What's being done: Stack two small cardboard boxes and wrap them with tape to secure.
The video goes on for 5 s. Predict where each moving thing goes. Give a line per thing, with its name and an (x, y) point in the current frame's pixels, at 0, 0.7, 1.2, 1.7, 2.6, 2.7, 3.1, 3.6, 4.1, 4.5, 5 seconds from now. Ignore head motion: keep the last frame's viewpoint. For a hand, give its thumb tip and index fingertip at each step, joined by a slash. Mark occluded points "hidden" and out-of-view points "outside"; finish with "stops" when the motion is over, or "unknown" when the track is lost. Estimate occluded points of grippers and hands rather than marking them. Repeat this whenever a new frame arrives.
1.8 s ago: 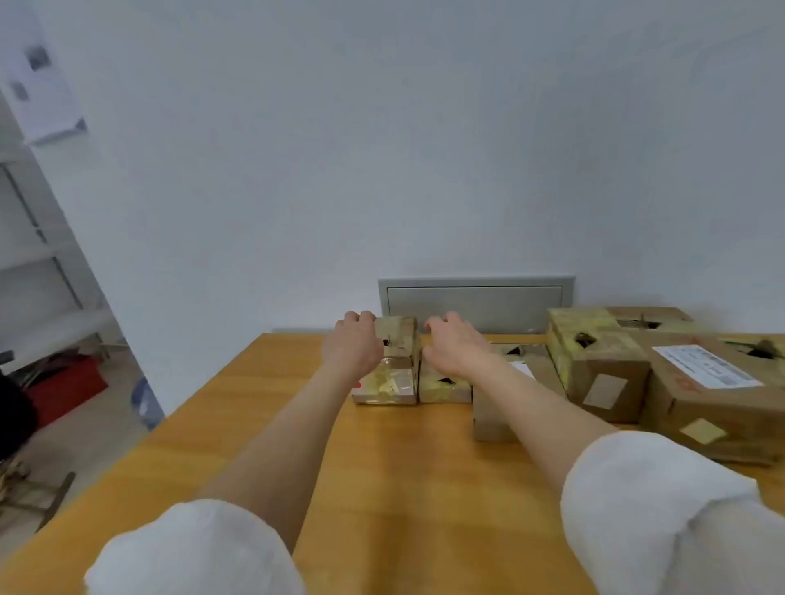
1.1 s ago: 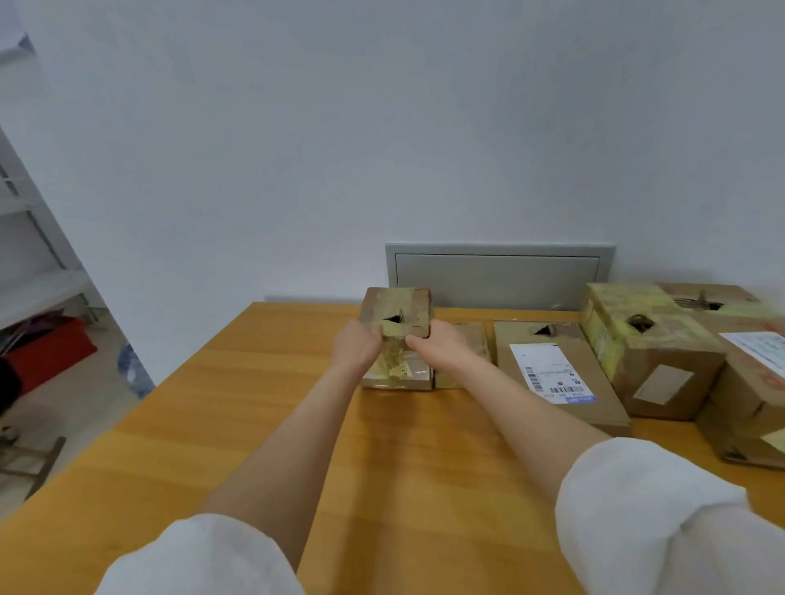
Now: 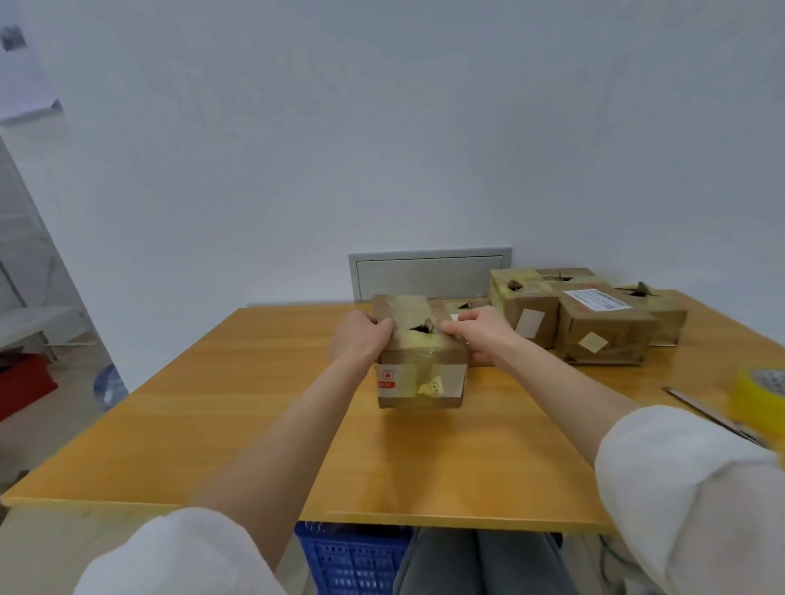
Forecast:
cardboard box with red-printed tape: (420, 351) (448, 389) (454, 377) (454, 353) (469, 350) (468, 349) stops
left hand: (390, 322)/(388, 335) (482, 394)/(437, 354) (431, 379)/(440, 338) (432, 352)/(440, 311) (455, 354)/(455, 317) (455, 352)/(453, 312) (457, 359)/(454, 314) (458, 365)/(444, 305) (456, 368)/(449, 315) (454, 366)/(450, 316) (430, 333)/(427, 330)
right hand: (441, 326)/(453, 328) (492, 379)/(473, 340) (474, 370)/(493, 345) (471, 352)/(482, 329) (451, 353)/(460, 321) (450, 354)/(461, 321) (449, 353)/(460, 321) (449, 358)/(461, 321) (449, 357)/(449, 322) (449, 358)/(449, 318) (469, 351)/(462, 324)

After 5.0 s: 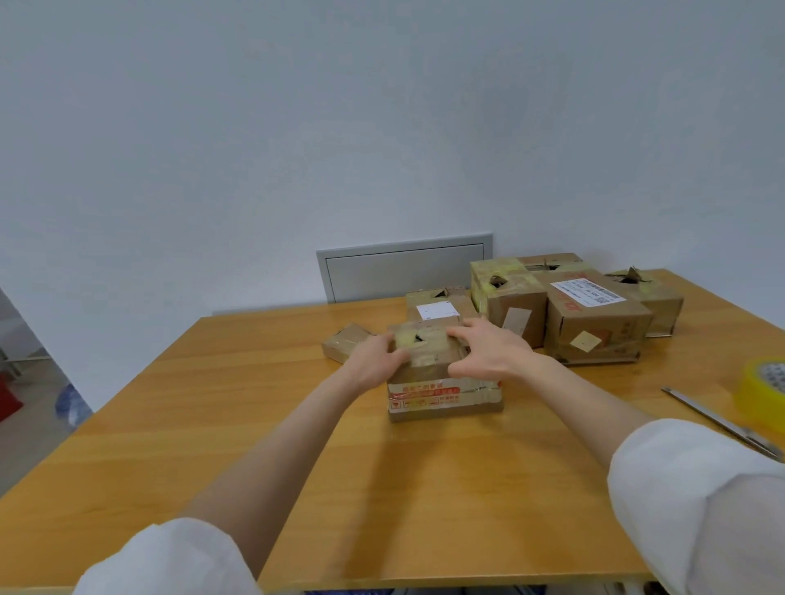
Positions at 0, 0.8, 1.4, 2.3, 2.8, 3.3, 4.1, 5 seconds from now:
yellow tape roll: (764, 391) (764, 391) (764, 391) (764, 391) (783, 388) (545, 311) (483, 304) (500, 304)
left hand: (407, 348)/(404, 342) (434, 373)/(422, 326) (413, 351)/(403, 347) (689, 376)/(677, 347) (658, 362)/(653, 333) (518, 284)/(486, 255) (436, 276)/(438, 289) (421, 276)/(424, 288)
right hand: (451, 367)/(443, 333) (431, 376)/(434, 333) (433, 386)/(446, 339) (753, 391)/(748, 372) outside/(770, 395) (558, 300)/(555, 301) (460, 262)/(466, 275) (459, 267)/(477, 280)

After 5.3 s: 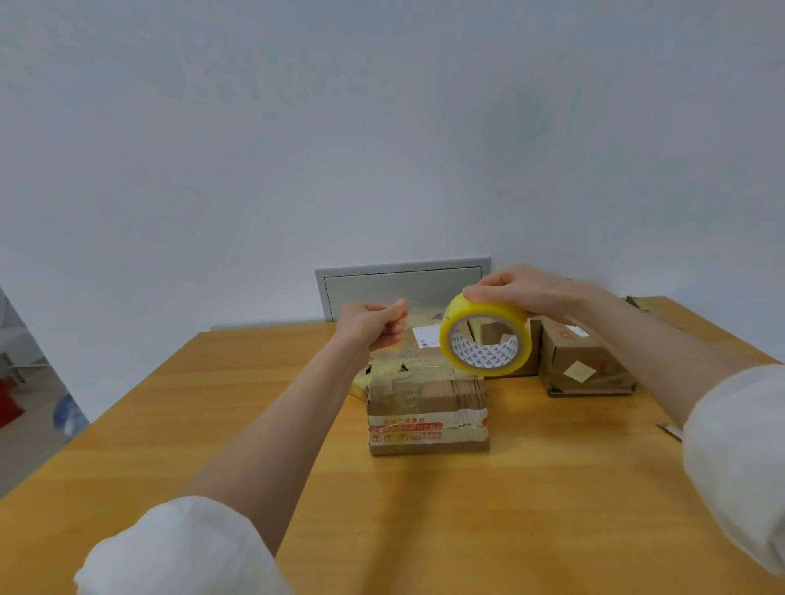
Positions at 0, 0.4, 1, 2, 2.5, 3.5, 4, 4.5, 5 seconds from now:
yellow tape roll: (486, 335) (521, 350) (533, 354) (526, 393) (524, 395) (522, 400) (522, 399) (511, 372) (439, 295)
left hand: (406, 304)/(408, 314) (376, 309)/(376, 320) (357, 321)/(360, 333) (365, 359)/(358, 354) (406, 362)/(379, 350) (400, 367)/(383, 360) (469, 405)/(451, 335) (487, 405)/(484, 326) (431, 351)/(419, 308)
right hand: (461, 292)/(464, 305) (486, 310)/(489, 318) (481, 322)/(495, 330) (474, 351)/(486, 363) (476, 351)/(484, 358) (475, 350)/(482, 359) (479, 358)/(487, 346) (511, 366)/(504, 334) (433, 281)/(428, 246)

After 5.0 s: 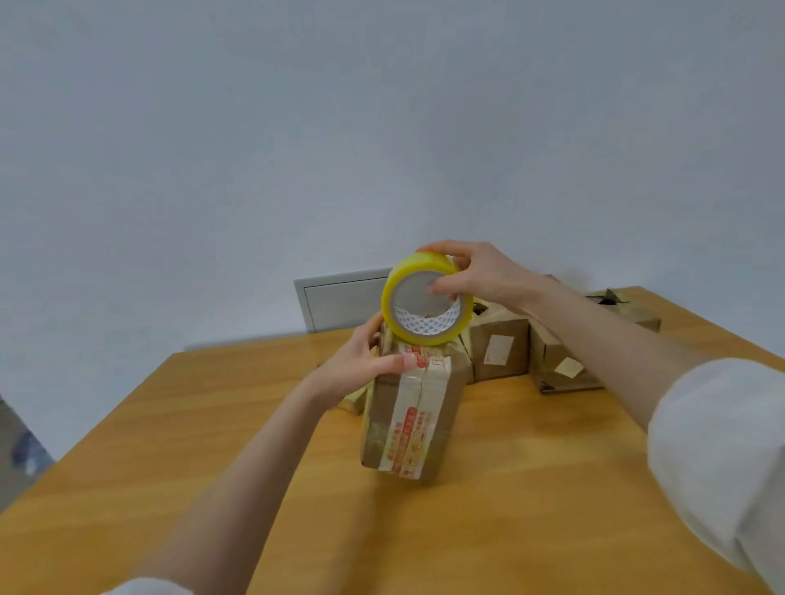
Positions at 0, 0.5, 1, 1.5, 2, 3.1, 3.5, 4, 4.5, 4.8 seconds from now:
cardboard box with red-printed tape: (413, 407) (396, 401) (386, 404) (376, 415) (374, 418) (365, 407) (339, 408) (345, 410) (370, 426) (376, 432)
yellow tape roll: (427, 299) (487, 322) (468, 358) (448, 366) (446, 366) (457, 371) (419, 383) (417, 382) (411, 350) (408, 353)
left hand: (427, 360)/(409, 314) (393, 374)/(382, 316) (398, 376)/(375, 335) (416, 393)/(381, 323) (417, 403)/(420, 305) (356, 348)/(359, 323) (322, 356)/(336, 324) (370, 388)/(339, 319) (309, 355)/(322, 349) (347, 362)/(366, 345)
right hand: (423, 287)/(415, 251) (462, 290)/(454, 283) (430, 334)/(426, 327) (416, 342)/(410, 332) (417, 343)/(409, 329) (428, 362)/(412, 335) (399, 368)/(393, 345) (399, 376)/(395, 339) (381, 337)/(386, 304) (374, 343)/(380, 311)

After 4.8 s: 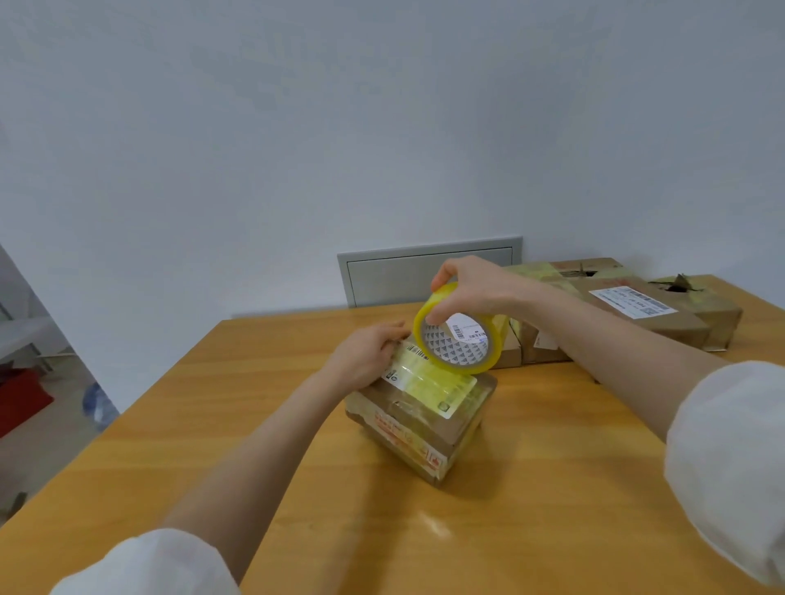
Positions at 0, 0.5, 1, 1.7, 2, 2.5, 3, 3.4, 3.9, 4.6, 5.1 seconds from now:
cardboard box with red-printed tape: (421, 407) (417, 405) (423, 399) (421, 388) (422, 390) (418, 389) (419, 393) (447, 357) (407, 375) (410, 370) (390, 370)
yellow tape roll: (459, 330) (448, 322) (454, 320) (512, 339) (546, 381) (524, 394) (526, 395) (527, 287) (467, 292) (471, 280) (417, 282)
left hand: (394, 336)/(412, 320) (399, 361)/(389, 328) (416, 420)/(400, 336) (410, 410)/(397, 331) (410, 411)/(406, 332) (471, 378)/(459, 339) (476, 424)/(488, 335) (486, 351)/(459, 268) (419, 312)/(419, 282) (422, 311)/(426, 283) (373, 308)/(384, 286)
right hand: (425, 317)/(430, 286) (416, 315)/(411, 279) (439, 319)/(428, 276) (484, 320)/(478, 306) (507, 367)/(495, 356) (490, 381)/(476, 361) (496, 382)/(479, 360) (501, 271)/(507, 237) (434, 274)/(443, 242) (458, 268)/(462, 252) (404, 270)/(413, 241)

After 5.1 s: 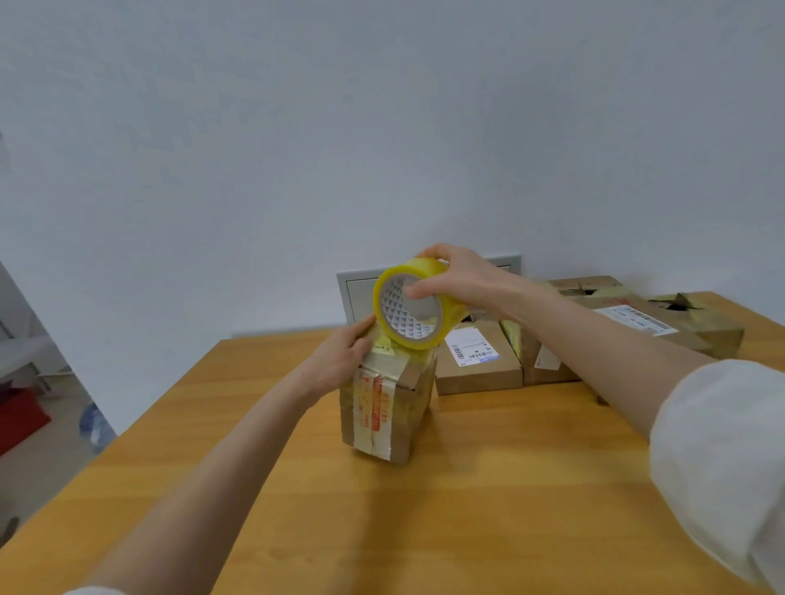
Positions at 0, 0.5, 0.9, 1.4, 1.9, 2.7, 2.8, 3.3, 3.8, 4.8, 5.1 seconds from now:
cardboard box with red-printed tape: (389, 394) (385, 393) (387, 393) (390, 398) (423, 381) (411, 401) (413, 401) (411, 402) (406, 408) stops
yellow tape roll: (416, 304) (464, 351) (462, 371) (463, 374) (461, 307) (475, 358) (483, 358) (533, 400) (509, 399) (511, 409) (504, 385)
left hand: (371, 331)/(382, 308) (350, 337)/(362, 318) (356, 336)/(366, 317) (427, 359)/(412, 303) (420, 341)/(401, 322) (379, 380)/(378, 370) (383, 378)/(382, 363) (377, 382)/(377, 375) (397, 384)/(367, 332) (481, 421)/(455, 349) (466, 437)/(449, 358)
right hand: (402, 293)/(411, 263) (439, 336)/(432, 313) (435, 359)/(428, 333) (439, 359)/(432, 332) (451, 294)/(449, 246) (461, 338)/(450, 315) (463, 335)/(452, 316) (493, 382)/(479, 378) (472, 390)/(455, 381) (481, 406)/(463, 355) (499, 388)/(489, 341)

